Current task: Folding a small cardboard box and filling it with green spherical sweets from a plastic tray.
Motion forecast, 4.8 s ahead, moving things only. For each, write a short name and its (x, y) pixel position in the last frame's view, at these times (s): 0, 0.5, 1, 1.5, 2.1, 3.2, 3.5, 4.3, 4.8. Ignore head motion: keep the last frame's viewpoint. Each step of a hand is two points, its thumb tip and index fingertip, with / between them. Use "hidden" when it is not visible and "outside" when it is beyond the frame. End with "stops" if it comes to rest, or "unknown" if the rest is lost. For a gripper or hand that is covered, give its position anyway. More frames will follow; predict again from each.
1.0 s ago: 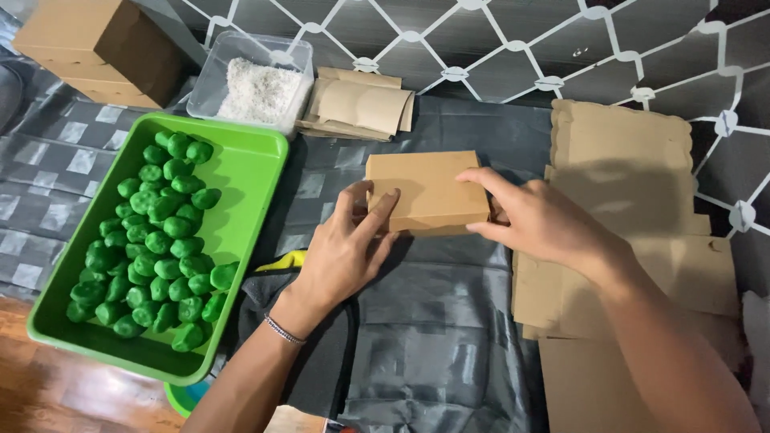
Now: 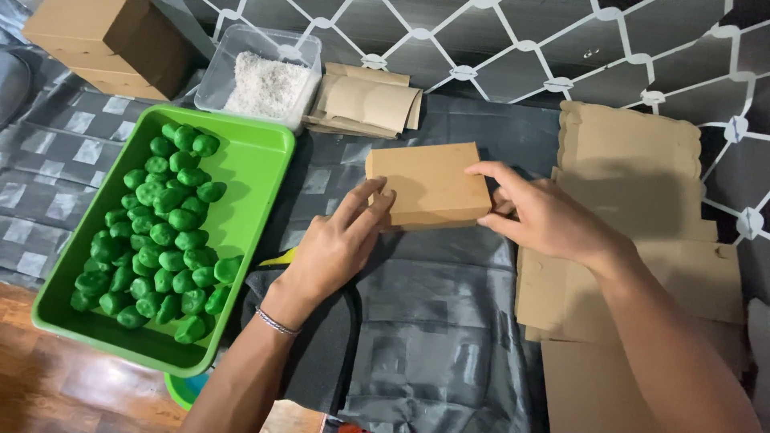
small closed brown cardboard box: (428, 184) (425, 183) (423, 181) (422, 181) (426, 175) (431, 169) (430, 150) outside outside
left hand: (373, 220)/(392, 197) (382, 224)/(393, 200) (427, 226)/(416, 172) (418, 264)/(405, 169) (447, 224)/(402, 157) (430, 191)/(378, 142) (391, 171)/(355, 163) outside outside/(3, 55)
right hand: (489, 222)/(473, 169) (488, 220)/(472, 176) (427, 233)/(426, 174) (420, 237)/(429, 171) (440, 188)/(444, 138) (461, 163)/(472, 123) (481, 141)/(486, 115) (449, 187)/(450, 156) (439, 191)/(436, 158)

